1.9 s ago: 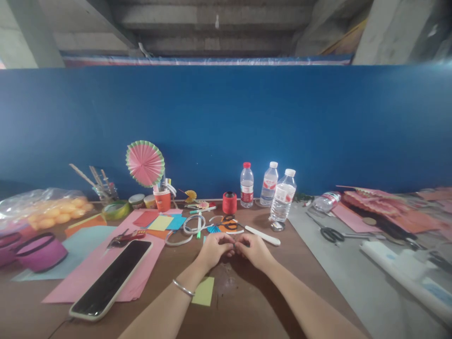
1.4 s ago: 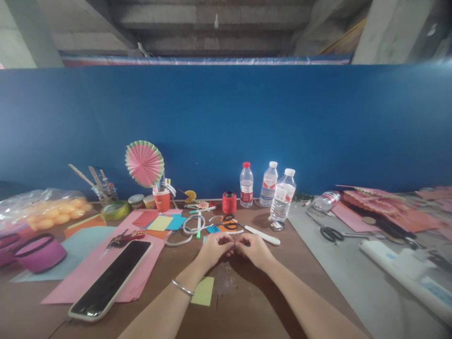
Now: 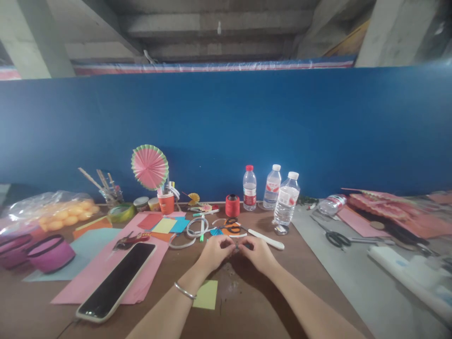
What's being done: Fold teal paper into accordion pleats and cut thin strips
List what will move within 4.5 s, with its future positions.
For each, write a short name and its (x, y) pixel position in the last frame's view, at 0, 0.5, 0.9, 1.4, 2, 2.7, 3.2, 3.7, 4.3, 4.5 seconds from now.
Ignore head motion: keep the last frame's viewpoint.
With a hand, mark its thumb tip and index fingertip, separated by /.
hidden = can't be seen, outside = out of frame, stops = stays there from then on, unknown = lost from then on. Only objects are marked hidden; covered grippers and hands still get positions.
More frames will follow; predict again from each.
teal pleated paper: (237, 247) (236, 239) (235, 237) (233, 239) (235, 242) (235, 242) (235, 242) (235, 243) (236, 240) (236, 239)
left hand: (233, 247)/(234, 251) (228, 239)/(230, 237) (227, 239)/(228, 241) (228, 242)/(232, 240) (233, 246)/(234, 238) (233, 244)/(233, 239) (231, 241)/(230, 236) (231, 242)/(230, 238) (230, 240)/(226, 236) (229, 239)/(225, 235)
right hand: (242, 247)/(240, 250) (245, 242)/(244, 245) (250, 236)/(249, 240) (241, 247)/(239, 237) (238, 249)/(235, 244) (239, 248)/(235, 243) (241, 243)/(240, 242) (242, 242)/(244, 243) (245, 238)/(248, 243) (246, 236)/(249, 242)

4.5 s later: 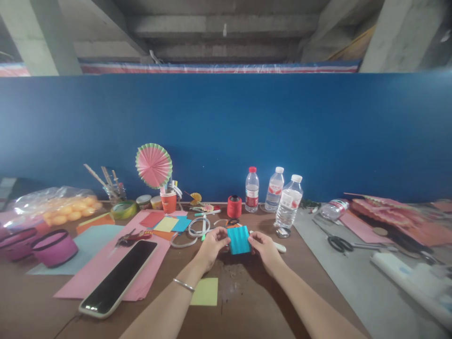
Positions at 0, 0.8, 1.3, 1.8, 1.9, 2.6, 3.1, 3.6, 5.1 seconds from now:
teal pleated paper: (239, 240) (243, 250) (243, 253) (239, 252) (238, 251) (235, 249) (243, 249) (245, 246) (237, 235)
light blue paper square: hidden (220, 245) (220, 245) (222, 245) (222, 245) (229, 271) (229, 271) (229, 271) (237, 268)
left hand: (231, 239)/(227, 235) (215, 238)/(218, 239) (213, 241)/(216, 242) (217, 238)/(219, 242) (215, 234)/(217, 238) (214, 235)/(221, 234) (221, 250)/(229, 253) (224, 261)/(240, 260) (232, 261)/(234, 254)
right hand: (248, 237)/(251, 243) (250, 245)/(248, 244) (252, 240)/(251, 243) (239, 264)/(235, 260) (238, 262)/(235, 258) (235, 274)/(232, 270) (250, 256)/(242, 244) (250, 251)/(249, 242) (240, 264)/(238, 256)

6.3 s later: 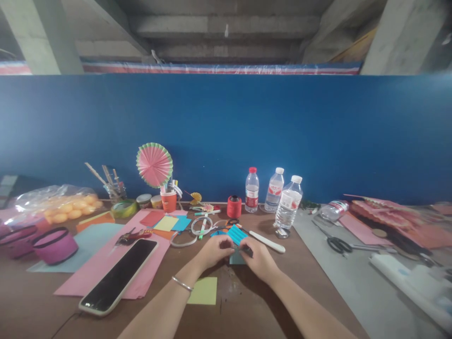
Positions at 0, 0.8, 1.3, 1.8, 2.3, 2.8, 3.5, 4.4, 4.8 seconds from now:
left hand: (236, 252)/(234, 249) (236, 246)/(234, 246) (237, 247)/(235, 247) (238, 250)/(236, 254) (237, 247)/(237, 247) (238, 244)/(237, 239) (240, 247)/(239, 242) (239, 247)/(238, 249) (238, 242)/(237, 248)
right hand: (244, 251)/(241, 251) (244, 250)/(238, 251) (240, 249)/(239, 253) (241, 250)/(241, 253) (241, 248)/(241, 251) (241, 243)/(242, 246) (241, 242)/(245, 249) (237, 248)/(241, 256) (240, 249)/(240, 254)

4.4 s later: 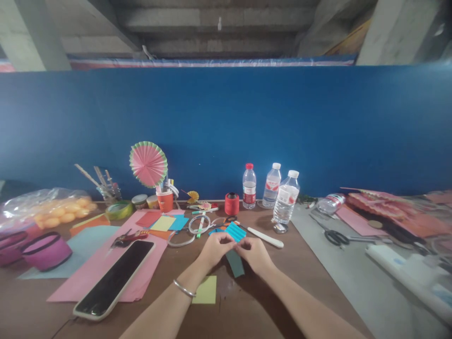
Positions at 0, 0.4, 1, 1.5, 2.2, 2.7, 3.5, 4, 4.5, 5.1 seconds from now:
light blue paper square: (235, 261) (237, 259) (236, 259) (233, 248) (235, 254) (234, 254) (235, 255) (236, 256) (239, 258) (237, 261)
right hand: (236, 246)/(240, 253) (238, 246)/(239, 251) (238, 251)/(239, 256) (242, 244)/(243, 249) (241, 241)/(240, 242) (240, 242)/(240, 246) (239, 241)/(239, 245) (240, 241)/(239, 244) (241, 242)/(241, 245) (242, 245)/(241, 246)

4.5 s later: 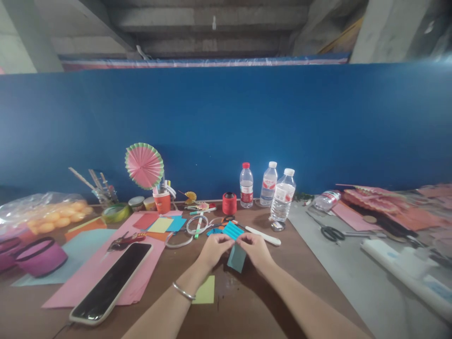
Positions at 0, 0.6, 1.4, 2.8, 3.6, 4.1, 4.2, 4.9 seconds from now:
left hand: (236, 243)/(235, 246) (237, 245)/(235, 250) (232, 241)/(232, 246) (230, 239)/(230, 244) (231, 243)/(231, 246) (226, 240)/(232, 242) (229, 241)/(232, 244) (230, 252)/(234, 253)
right hand: (239, 241)/(238, 244) (240, 244)/(239, 246) (238, 244)/(240, 248) (240, 239)/(240, 244) (239, 242)/(241, 248) (241, 241)/(244, 247) (240, 242)/(243, 247) (240, 252)/(237, 255)

